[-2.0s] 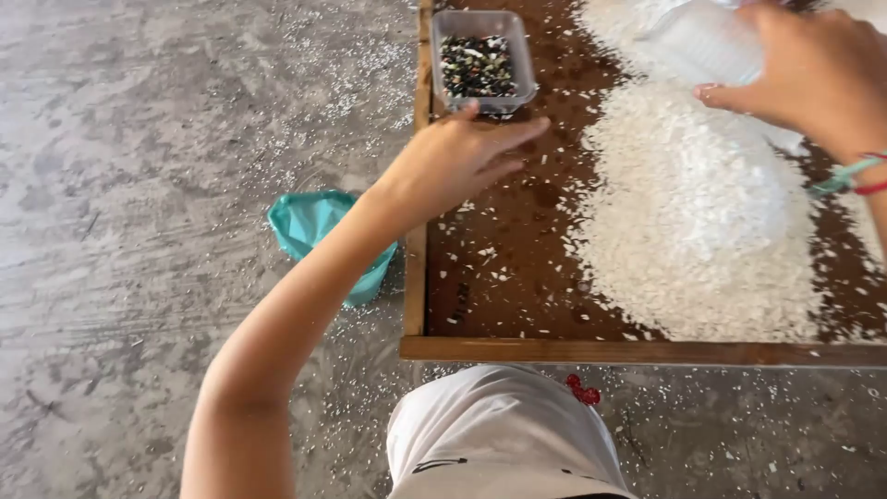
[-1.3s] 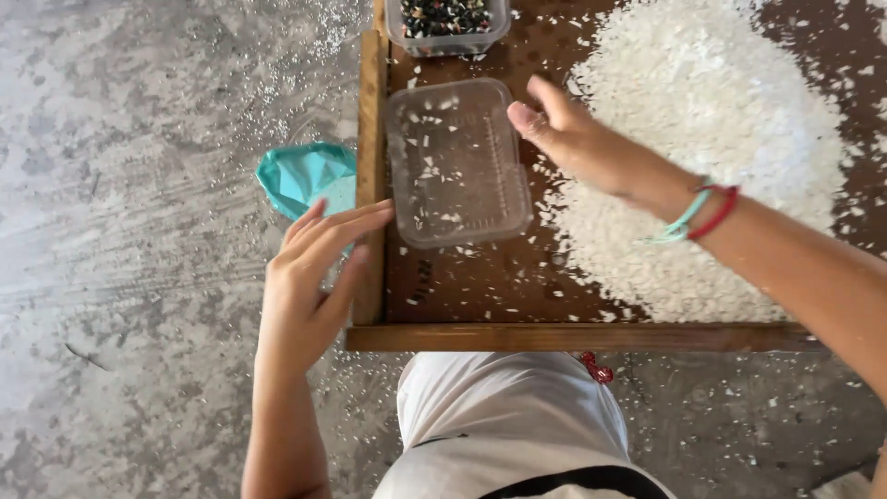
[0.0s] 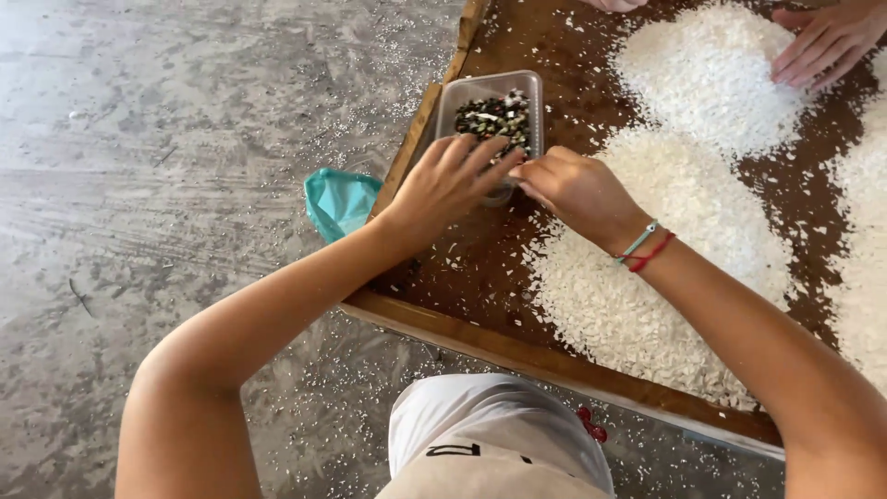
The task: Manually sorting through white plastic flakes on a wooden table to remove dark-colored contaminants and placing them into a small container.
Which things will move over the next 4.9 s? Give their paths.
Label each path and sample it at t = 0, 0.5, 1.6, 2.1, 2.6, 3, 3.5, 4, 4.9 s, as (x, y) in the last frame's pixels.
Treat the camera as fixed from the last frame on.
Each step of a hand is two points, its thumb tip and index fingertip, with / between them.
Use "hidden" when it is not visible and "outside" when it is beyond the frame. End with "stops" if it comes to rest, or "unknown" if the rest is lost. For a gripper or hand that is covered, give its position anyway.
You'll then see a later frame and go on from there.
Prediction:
clear plastic container of dark bits: (491, 125) (482, 131) (508, 74) stops
empty clear plastic container: (488, 169) (477, 152) hidden hidden hidden hidden hidden hidden hidden
left hand: (480, 172)/(514, 154) (468, 189)/(489, 132) (612, 194)/(633, 195) (757, 283)/(762, 289) (790, 173)/(805, 181) (510, 58)/(520, 53) (535, 46)/(549, 50) (589, 139)/(600, 153) (588, 200)/(630, 225)
right hand: (524, 185)/(523, 176) (475, 175)/(486, 169) unknown

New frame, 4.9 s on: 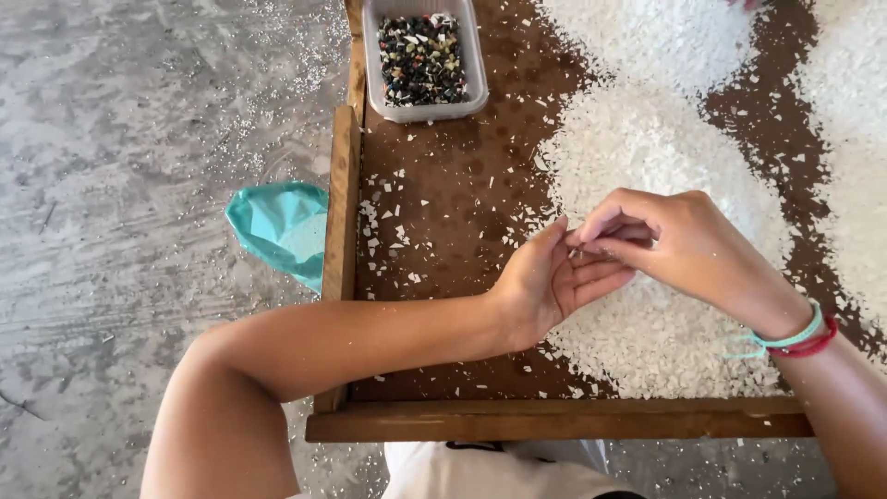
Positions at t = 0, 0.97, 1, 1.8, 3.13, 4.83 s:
left hand: (567, 215)/(622, 236) (573, 215)/(625, 231) (574, 216)/(625, 231) (595, 219)/(648, 248) (639, 260)/(712, 227) (542, 320)/(575, 283)
right hand: (597, 257)/(583, 237) (604, 245)/(592, 228) (605, 244)/(592, 228) (611, 278)/(605, 255) (804, 80)/(772, 103) outside

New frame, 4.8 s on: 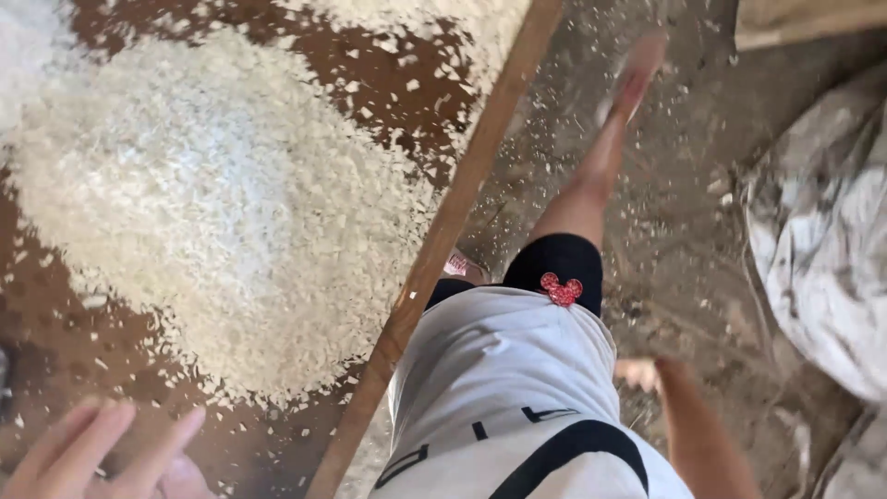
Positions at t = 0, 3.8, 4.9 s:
left hand: (200, 484)/(190, 414) (418, 100)/(353, 30) outside

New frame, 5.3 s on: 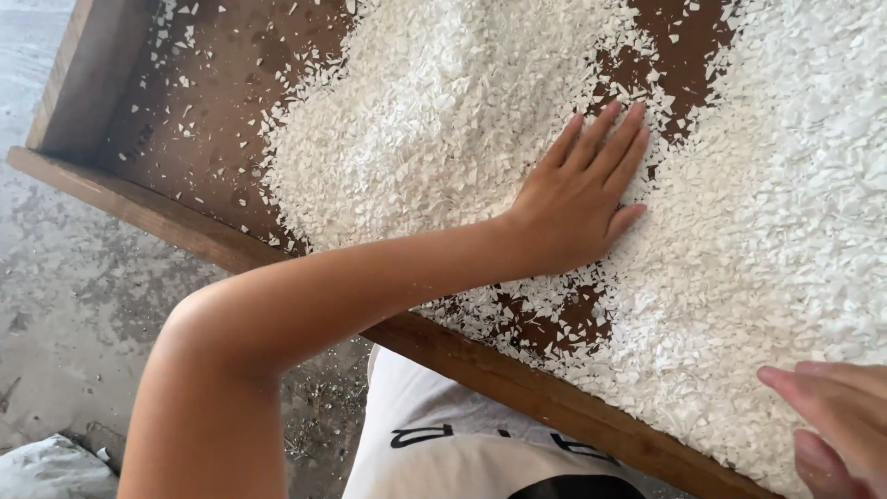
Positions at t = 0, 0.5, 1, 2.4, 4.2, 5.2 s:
left hand: (653, 201)/(651, 121) (610, 86)/(612, 3) unknown
right hand: (799, 443)/(764, 369) (821, 411)/(793, 354) (690, 223)/(684, 190) (610, 59)/(617, 44) outside (501, 49)/outside

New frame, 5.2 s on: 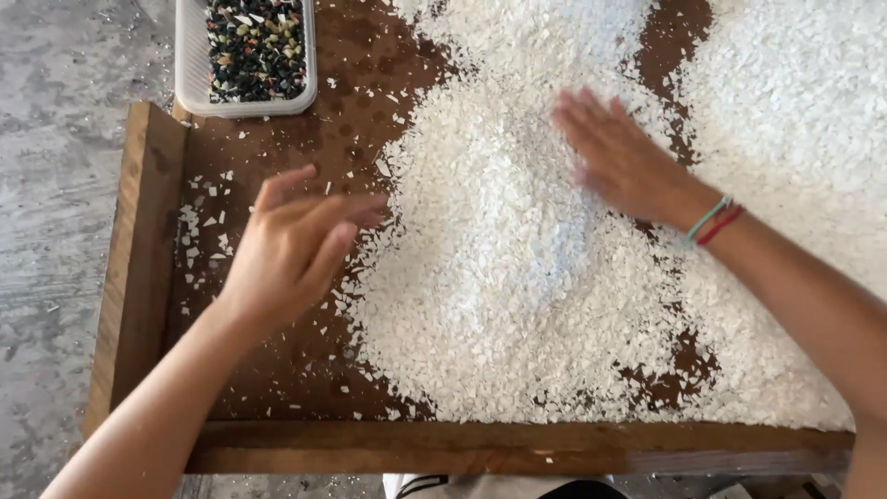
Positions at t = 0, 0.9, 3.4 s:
left hand: (352, 222)/(382, 203) (371, 218)/(399, 205) (487, 86)/(491, 83)
right hand: (573, 174)/(559, 107) (688, 124)/(754, 21) (730, 257)/(793, 302)

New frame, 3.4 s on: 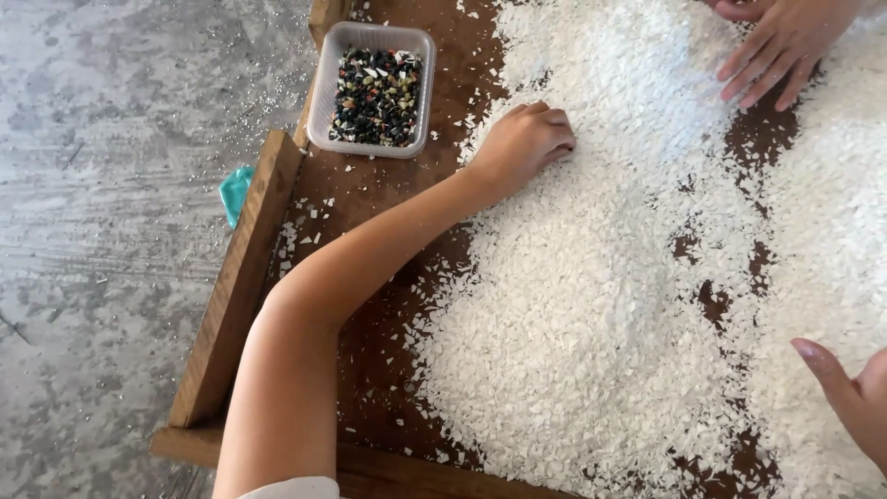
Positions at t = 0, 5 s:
left hand: (571, 152)/(574, 149) (462, 309)/(470, 255)

